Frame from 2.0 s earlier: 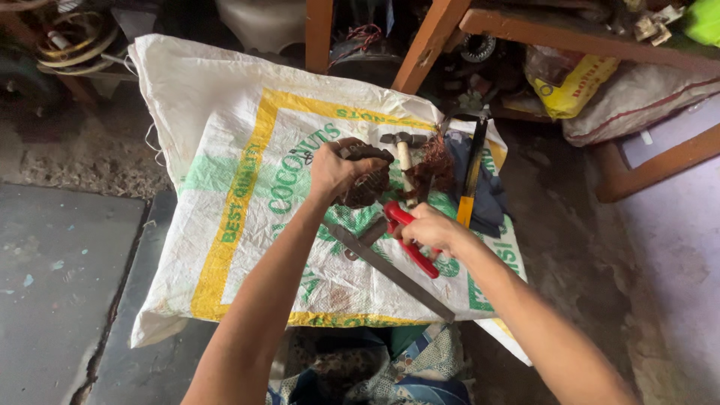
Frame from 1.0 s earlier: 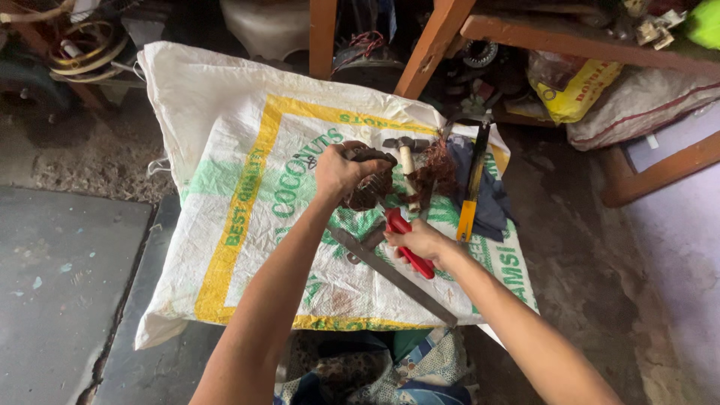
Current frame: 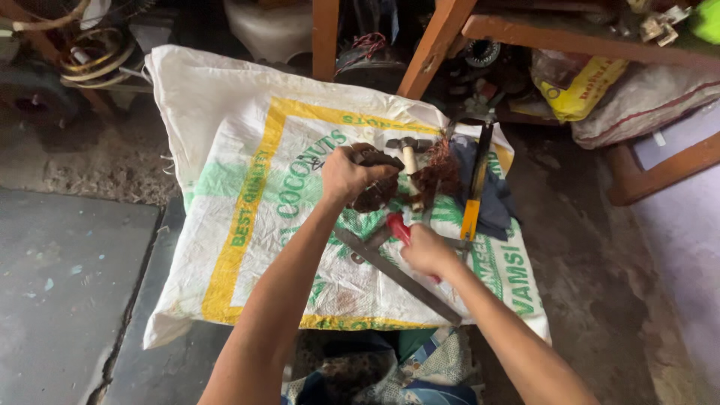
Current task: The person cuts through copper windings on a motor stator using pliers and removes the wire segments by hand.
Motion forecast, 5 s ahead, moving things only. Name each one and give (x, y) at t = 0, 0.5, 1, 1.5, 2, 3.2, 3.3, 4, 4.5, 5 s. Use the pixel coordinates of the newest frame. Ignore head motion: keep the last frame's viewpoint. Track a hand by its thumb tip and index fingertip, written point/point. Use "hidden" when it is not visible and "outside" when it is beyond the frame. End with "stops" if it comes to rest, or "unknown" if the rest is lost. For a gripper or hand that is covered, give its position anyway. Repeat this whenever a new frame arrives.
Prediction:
left hand: (391, 172)/(373, 153) (386, 166)/(367, 149) (382, 167)/(361, 153) (377, 167)/(362, 156) (372, 162)/(355, 148) (376, 164)/(362, 153) (377, 163)/(363, 154) (381, 166)/(363, 155) (383, 167)/(360, 158) (385, 170)/(367, 153)
right hand: (407, 252)/(407, 247) (389, 257)/(388, 246) (421, 263)/(424, 238) (408, 252)/(416, 220) (404, 242)/(405, 225) (408, 251)/(400, 248) (410, 249)/(401, 245) (405, 244)/(401, 239) (389, 246)/(404, 251) (384, 255)/(386, 258)

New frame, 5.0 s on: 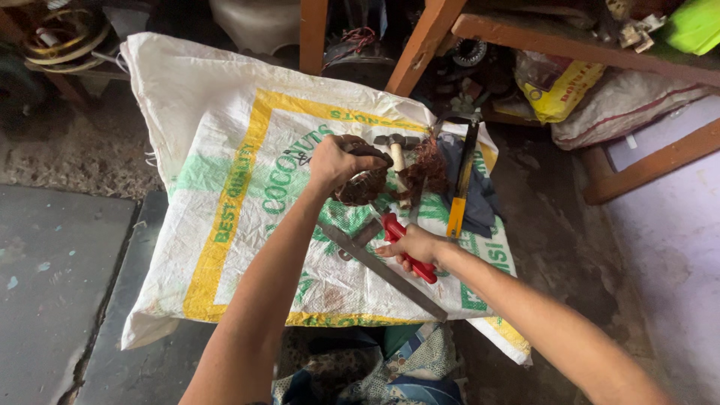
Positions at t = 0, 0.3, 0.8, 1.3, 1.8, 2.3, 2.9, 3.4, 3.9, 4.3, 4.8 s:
left hand: (382, 165)/(363, 148) (369, 160)/(355, 147) (368, 158)/(351, 144) (372, 161)/(354, 149) (377, 164)/(355, 144) (375, 161)/(353, 148) (379, 163)/(357, 151) (377, 159)/(355, 142) (374, 163)/(361, 150) (377, 167)/(358, 146) (369, 163)/(352, 147)
right hand: (380, 252)/(381, 254) (379, 254)/(394, 247) (410, 252)/(410, 236) (404, 252)/(399, 249) (401, 242)/(406, 241) (397, 238)/(402, 226) (381, 248)/(403, 248) (382, 249)/(402, 246) (381, 253)/(404, 246) (397, 249)/(390, 258) (406, 246)/(410, 224)

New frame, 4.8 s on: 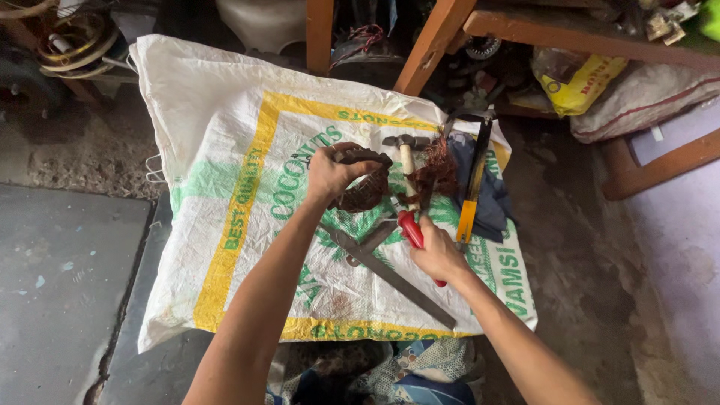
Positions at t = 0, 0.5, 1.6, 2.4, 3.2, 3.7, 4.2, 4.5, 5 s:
red-handled pliers: (414, 234) (414, 241) (408, 241) (405, 246) (410, 243) (412, 246) (412, 238) (410, 243) (410, 247)
right hand: (413, 253)/(417, 230) (412, 256)/(405, 250) (387, 243)/(396, 258) (383, 261)/(391, 260) (404, 258)/(407, 252) (413, 261)/(405, 257) (408, 251)/(407, 251) (405, 253)/(403, 247) (404, 258)/(404, 254)

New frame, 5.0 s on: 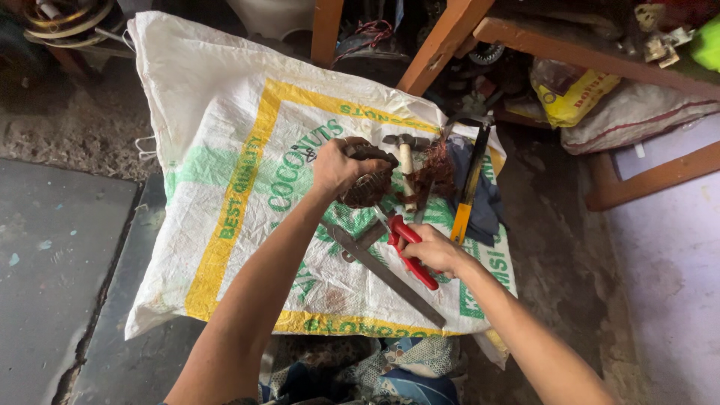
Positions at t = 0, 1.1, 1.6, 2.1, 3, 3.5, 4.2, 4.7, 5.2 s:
red-handled pliers: (408, 243) (409, 242) (407, 244) (424, 228) (416, 237) stops
right hand: (402, 254)/(402, 250) (383, 256)/(400, 256) (379, 258)/(398, 258) (416, 240)/(417, 234) (417, 255)/(405, 248) (425, 244)/(407, 240) (422, 247)/(414, 235) (411, 247)/(404, 242) (424, 251)/(405, 245)

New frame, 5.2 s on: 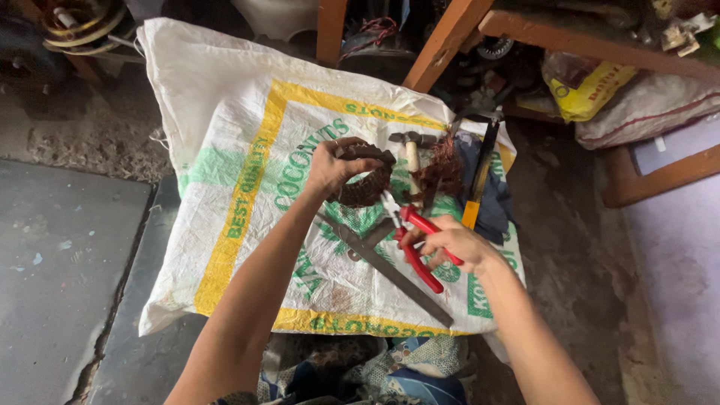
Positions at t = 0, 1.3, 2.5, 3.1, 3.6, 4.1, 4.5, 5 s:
dark ring-shaped motor stator: (360, 175) (367, 176) (370, 173) (367, 177) (376, 177) stops
red-handled pliers: (420, 236) (407, 242) (394, 238) (418, 255) (416, 237) (420, 230) (418, 231) (416, 233)
left hand: (373, 168)/(361, 147) (383, 158)/(362, 147) (386, 162)/(364, 143) (382, 165)/(366, 148) (393, 171)/(377, 148) (399, 181)/(381, 149) stops
right hand: (428, 251)/(409, 245) (402, 249)/(400, 251) (398, 258)/(403, 257) (407, 265)/(399, 254) (410, 244)/(401, 244) (413, 228)/(407, 236) (408, 234)/(407, 236) (395, 238)/(406, 247)

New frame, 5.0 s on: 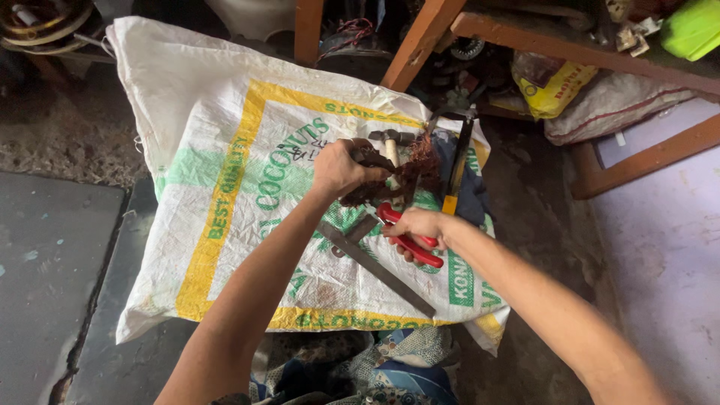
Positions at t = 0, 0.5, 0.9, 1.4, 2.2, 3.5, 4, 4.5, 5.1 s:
dark ring-shaped motor stator: (366, 174) (373, 174) (366, 173) (365, 171) (351, 171) (369, 177) (369, 176) (366, 173) (342, 172)
left hand: (386, 178)/(368, 149) (388, 178)/(370, 148) (385, 173)/(368, 148) (384, 172)/(365, 145) (364, 161)/(350, 144) (386, 183)/(366, 149) (387, 179)/(367, 147) (386, 176)/(365, 144) (353, 163)/(344, 147)
right hand: (382, 234)/(393, 243) (383, 238)/(393, 255) (376, 237)/(395, 256) (373, 248)/(387, 250) (389, 255)/(389, 239) (403, 224)/(395, 231) (391, 234)/(400, 250) (376, 248)/(390, 251) (388, 237)/(387, 253)

